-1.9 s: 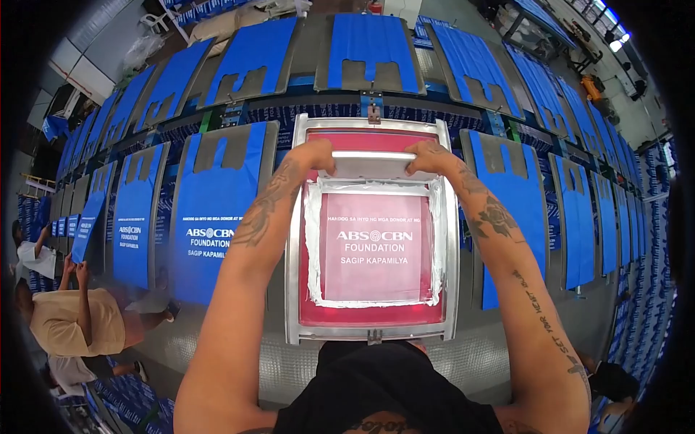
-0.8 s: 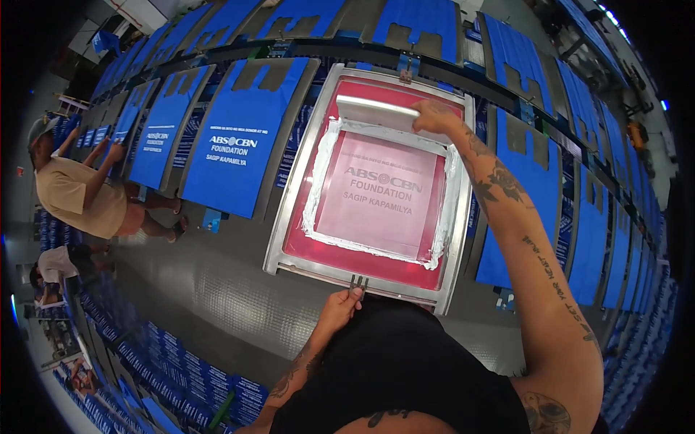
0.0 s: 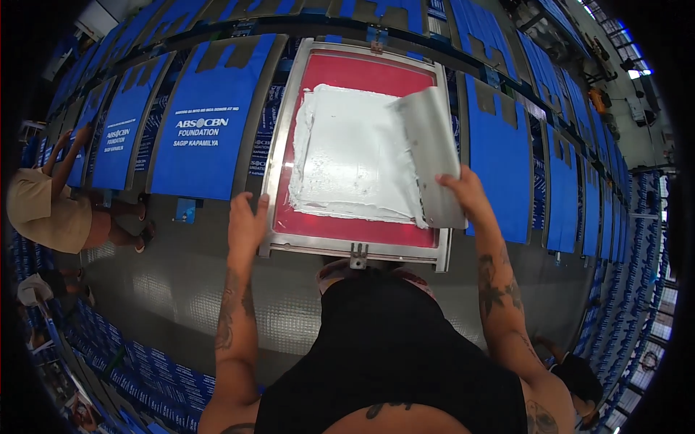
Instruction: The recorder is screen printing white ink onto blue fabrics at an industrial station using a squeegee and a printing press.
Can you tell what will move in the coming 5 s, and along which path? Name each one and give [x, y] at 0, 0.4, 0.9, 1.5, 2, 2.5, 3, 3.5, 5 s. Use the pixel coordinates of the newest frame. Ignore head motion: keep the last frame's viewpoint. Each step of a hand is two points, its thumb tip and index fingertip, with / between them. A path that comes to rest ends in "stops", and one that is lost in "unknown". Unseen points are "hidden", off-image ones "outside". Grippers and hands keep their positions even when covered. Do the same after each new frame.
metal squeegee with green blade: [431, 155] [486, 184] [537, 191] [530, 191] [488, 144] [495, 240] [499, 230] [494, 217] [488, 118]
aluminium printing screen with red mesh: [362, 152] [418, 166] [497, 178] [492, 179] [501, 173] [501, 173] [501, 173] [501, 173] [488, 175]
left hand: [261, 195]/[254, 203] [300, 205]/[300, 216] [420, 202]/[405, 214] [417, 207]/[405, 213] [454, 182]/[451, 159] [466, 247]/[478, 234] [469, 228]/[479, 220] [466, 214]/[473, 206] [480, 262]/[475, 276]
right hand: [439, 180]/[441, 175] [493, 199]/[482, 194] [542, 201]/[534, 199] [537, 202]/[526, 199] [510, 157]/[507, 145] [513, 253]/[514, 240] [519, 241]/[517, 230] [514, 229]/[513, 217] [504, 125]/[497, 111]

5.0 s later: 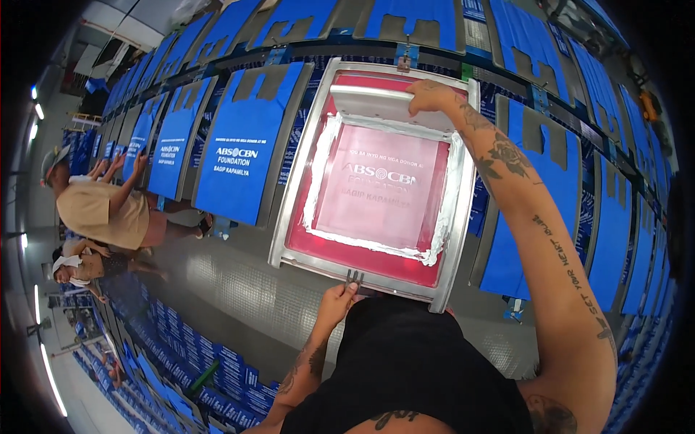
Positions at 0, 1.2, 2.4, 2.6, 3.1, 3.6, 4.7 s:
metal squeegee with green blade: [389, 109] [376, 228] [574, 228] [571, 227] [568, 234] [515, 220] [517, 225]
aluminium printing screen with red mesh: [380, 180] [376, 185] [516, 211] [516, 206] [504, 212] stops
left hand: [355, 283]/[355, 299] [328, 258]/[324, 271] [430, 239]/[415, 248] [425, 234]/[417, 243] [426, 249]/[420, 255] [481, 231]/[496, 203] [479, 221]/[483, 210]
right hand: [412, 112]/[410, 97] [406, 253]/[408, 238] [579, 241]/[571, 234] [578, 239]/[567, 235] [571, 249]/[566, 242] [531, 235]/[526, 225] [542, 245]/[542, 231]

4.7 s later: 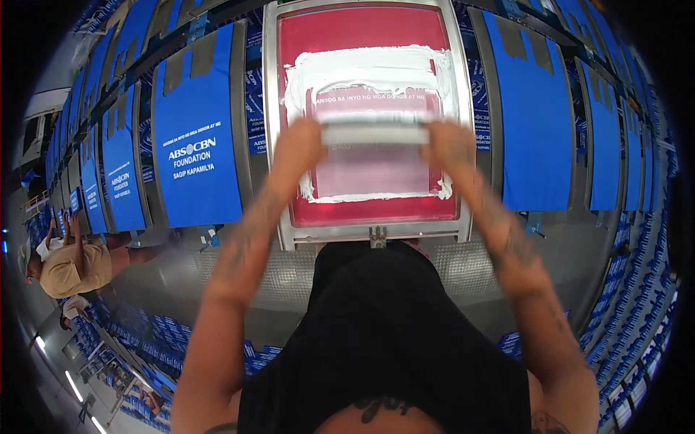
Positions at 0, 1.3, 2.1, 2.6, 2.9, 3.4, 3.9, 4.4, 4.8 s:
metal squeegee with green blade: [375, 132] [368, 46] [356, 29] [368, 92] [377, 219] [475, 130] [488, 142] [482, 129] [480, 131]
aluminium printing screen with red mesh: [368, 119] [368, 119] [363, 127] [376, 122] [374, 112] [379, 119] [405, 124] [400, 116] [399, 125]
left hand: [316, 146]/[319, 131] [327, 42]/[316, 14] [375, 243]/[384, 252] [390, 242]/[393, 257] [392, 250]/[384, 262] [275, 202]/[283, 204] [299, 181]/[307, 190] stops
right hand: [426, 148]/[424, 130] [415, 54]/[411, 40] [386, 31]/[374, 13] [411, 95]/[398, 79] [418, 224]/[405, 213] [487, 146]/[476, 141] [498, 158]/[488, 153] [492, 143]/[483, 139] [489, 144]/[481, 141]

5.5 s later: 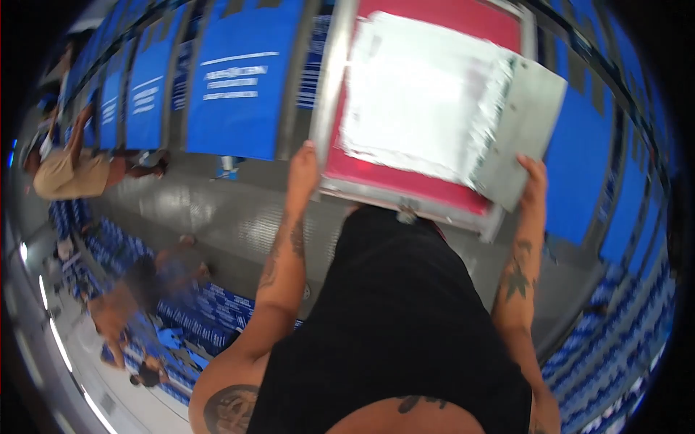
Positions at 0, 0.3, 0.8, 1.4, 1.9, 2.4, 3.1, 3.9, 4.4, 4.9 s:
metal squeegee with green blade: [519, 132] [432, 48] [408, 186] [414, 168] [421, 144] [440, 34] [424, 36] [428, 22] [415, 157] [443, 104]
left hand: [310, 143]/[315, 147] [329, 109]/[310, 83] [353, 191]/[367, 174] [354, 161]/[369, 151] [360, 130]/[375, 123] [384, 30]/[387, 19] [385, 218]/[380, 237] [404, 221]/[406, 233] [414, 220]/[412, 233] [410, 209]/[403, 215]
right hand: [521, 155]/[517, 144] [477, 71]/[476, 53] [458, 216]/[459, 194] [462, 194]/[460, 176] [467, 173]/[464, 155] [484, 56]/[481, 41] [464, 53]/[463, 40] [460, 38]/[455, 24] [458, 175]/[450, 161] [491, 142]/[491, 122]

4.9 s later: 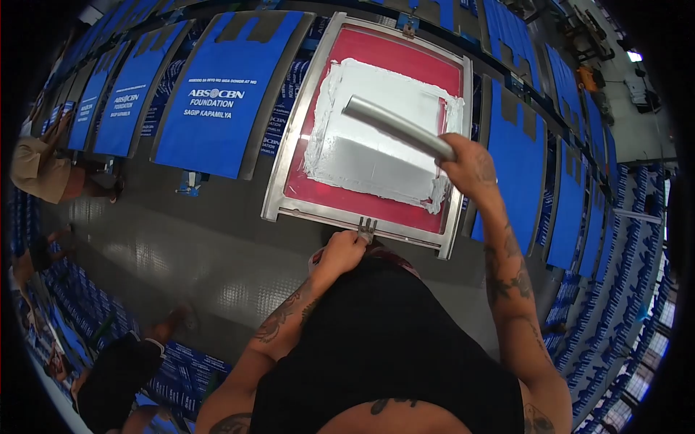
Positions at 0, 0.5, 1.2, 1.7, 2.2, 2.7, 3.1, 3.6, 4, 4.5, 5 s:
metal squeegee with green blade: [400, 130] [393, 97] [377, 183] [377, 131] [373, 176] [412, 60] [387, 81] [390, 60] [386, 59] [374, 158] [444, 151]
left hand: [366, 237]/[359, 245] [351, 238]/[354, 254] [317, 187]/[333, 169] [319, 123]/[326, 120] [318, 168]/[325, 160] [364, 55]/[360, 45] [345, 189]/[336, 192] [356, 239]/[350, 256] [355, 240]/[356, 262] [368, 239]/[361, 261] [287, 168]/[276, 165]
right hand: [442, 160]/[440, 144] [427, 120]/[425, 104] [425, 211]/[426, 193] [420, 156]/[422, 147] [419, 197]/[417, 184] [449, 85]/[449, 72] [420, 96]/[420, 81] [412, 68]/[407, 52] [407, 71]/[405, 53] [407, 174]/[401, 162] [450, 168]/[453, 167]

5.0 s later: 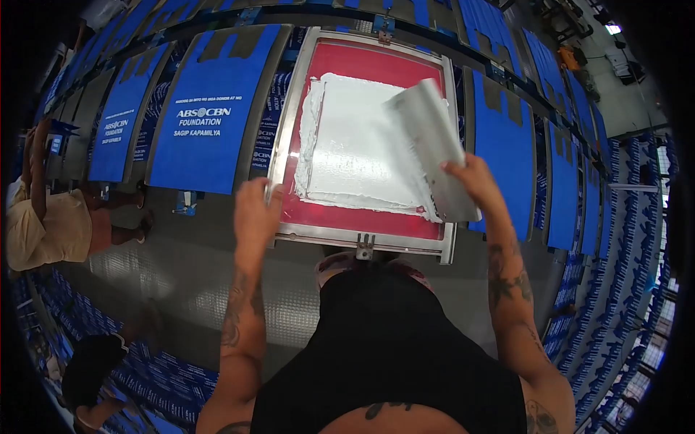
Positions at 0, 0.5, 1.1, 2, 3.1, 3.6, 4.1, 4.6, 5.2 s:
metal squeegee with green blade: [434, 152] [451, 166] [447, 150] [397, 110] [405, 130] [439, 155] [418, 153] [362, 138] [391, 133]
aluminium printing screen with red mesh: [368, 141] [377, 146] [388, 147] stops
left hand: [279, 186]/[267, 184] [262, 180]/[272, 195] [291, 174]/[292, 190] [308, 166]/[301, 165] [363, 118]/[368, 114] [434, 109]/[441, 113] [402, 104]/[407, 108] [356, 185]/[345, 170] [349, 140]/[359, 124]
right hand: [442, 169]/[445, 167] [457, 175]/[447, 173] [455, 155]/[449, 156] [423, 122]/[424, 112] [450, 142]/[447, 135] [438, 204]/[447, 196] [430, 199]/[435, 192] [380, 93]/[368, 95] [435, 145]/[432, 135]

